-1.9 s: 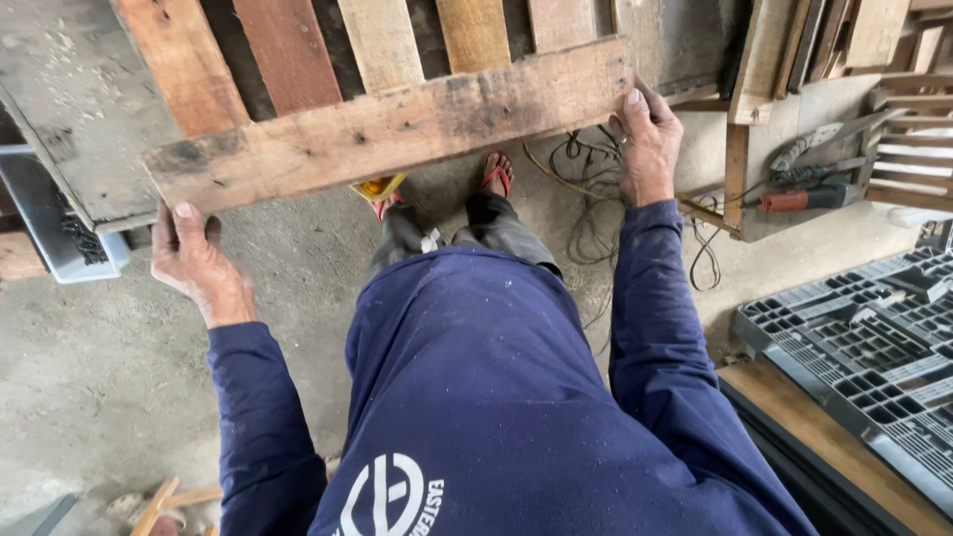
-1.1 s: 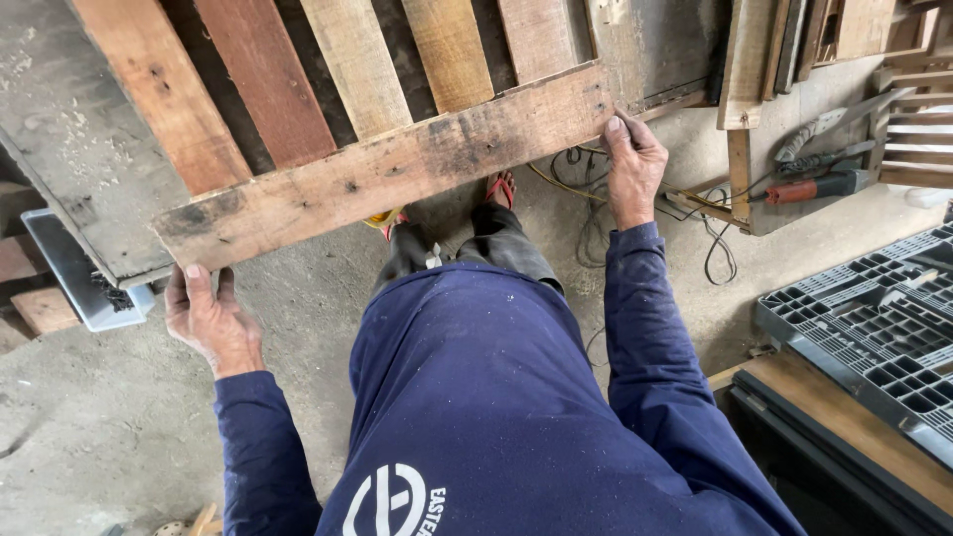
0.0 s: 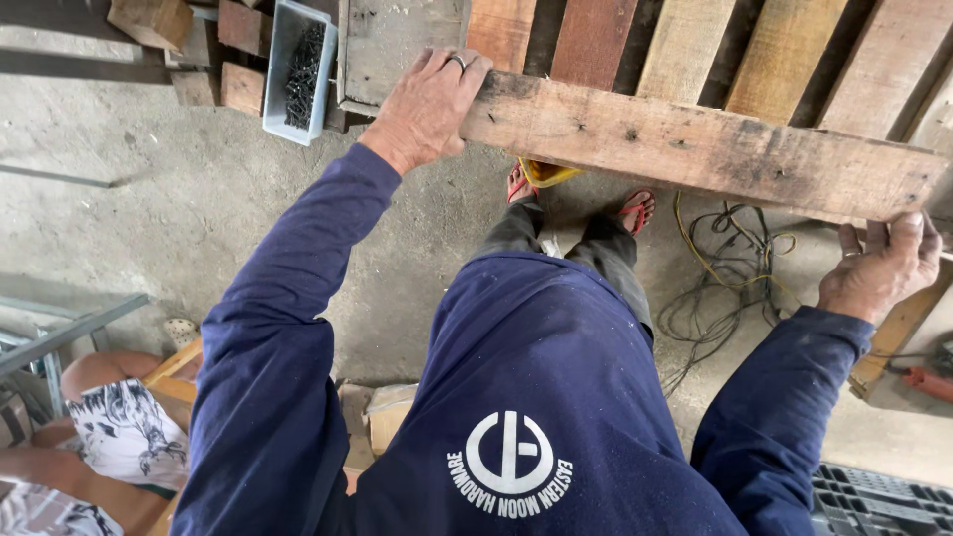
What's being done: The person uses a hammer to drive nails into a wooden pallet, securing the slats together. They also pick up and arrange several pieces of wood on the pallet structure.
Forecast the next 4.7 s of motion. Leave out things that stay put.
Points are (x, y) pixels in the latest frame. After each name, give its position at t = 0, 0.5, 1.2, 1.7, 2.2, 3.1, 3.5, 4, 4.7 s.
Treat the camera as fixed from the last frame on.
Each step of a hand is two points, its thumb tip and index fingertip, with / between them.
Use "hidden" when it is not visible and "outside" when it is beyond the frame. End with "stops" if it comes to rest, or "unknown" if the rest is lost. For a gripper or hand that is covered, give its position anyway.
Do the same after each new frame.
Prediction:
wooden slatted pallet: (692, 82) (684, 67) (655, 17) stops
handful of dark nails: hidden hidden hidden hidden hidden (392, 176) (395, 201) (381, 202) (390, 184)
left hand: (456, 141)/(484, 55) (458, 134)/(474, 54) (499, 233)/(490, 214) (344, 190)/(345, 187) (396, 207)/(399, 207) (388, 169)/(399, 175) (393, 189)/(399, 191) (381, 194)/(382, 195) (387, 185)/(398, 181)
right hand: (915, 218)/(918, 212) (917, 187)/(917, 186) (595, 227)/(591, 223) (350, 180)/(349, 176) (391, 199)/(375, 184) (394, 177)/(389, 174) (403, 160)/(400, 159) (410, 178)/(412, 177) (383, 172)/(380, 174)

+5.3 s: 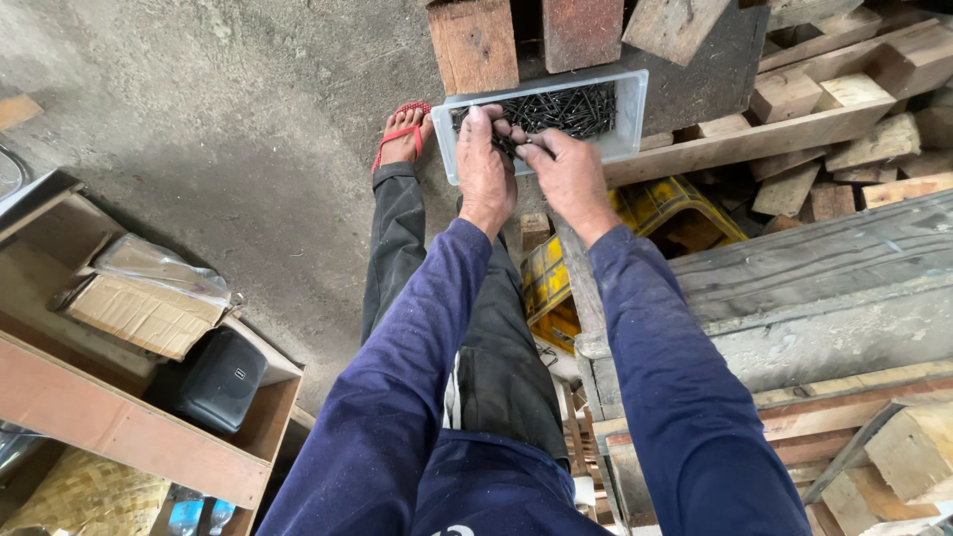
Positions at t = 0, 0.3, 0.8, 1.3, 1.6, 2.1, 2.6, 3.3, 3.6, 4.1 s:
handful of dark nails: (508, 143) (501, 151) (512, 167) (538, 181) (542, 247) (388, 234) (352, 30) (589, 392) (598, 450) (660, 441)
left hand: (471, 112)/(495, 115) (468, 103)/(488, 123) (505, 120)/(528, 121) (537, 148)/(542, 178) (541, 221)/(552, 255) (376, 168)/(408, 225) outside (639, 395)/(625, 390) (614, 454)/(614, 444) (656, 452)/(649, 446)
right hand: (522, 149)/(524, 146) (526, 160)/(531, 162) (540, 172)/(543, 174) (555, 174)/(555, 157) (562, 227)/(562, 219) (492, 224)/(500, 221) (347, 131)/(359, 107) (618, 436)/(628, 430) (593, 436)/(594, 431) (635, 432)/(639, 423)

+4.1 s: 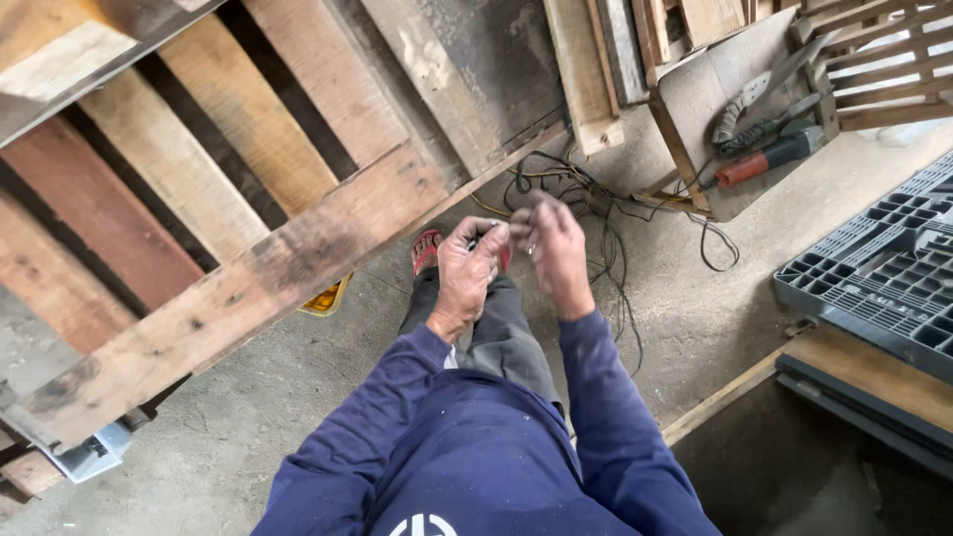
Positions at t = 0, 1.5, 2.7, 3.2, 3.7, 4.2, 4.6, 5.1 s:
handful of dark nails: (475, 243) (359, 202) (393, 143) (409, 134) (406, 136) (408, 142) (414, 154) (413, 167)
claw hammer with black grip: hidden (493, 193) (507, 260) (460, 272) (443, 271) (444, 276) (483, 259) (495, 233)
left hand: (502, 234)/(507, 235) (374, 175)/(369, 184) (423, 134)/(412, 137) (438, 127)/(430, 131) (436, 130)/(429, 134) (438, 135)/(430, 137) (442, 148)/(438, 145) (438, 166)/(433, 160)
right hand: (538, 217)/(533, 205) (512, 247)/(511, 231) (488, 312)/(486, 312) (433, 309)/(427, 312) (407, 304)/(401, 308) (414, 312)/(409, 313) (468, 296)/(469, 304) (483, 280)/(486, 287)

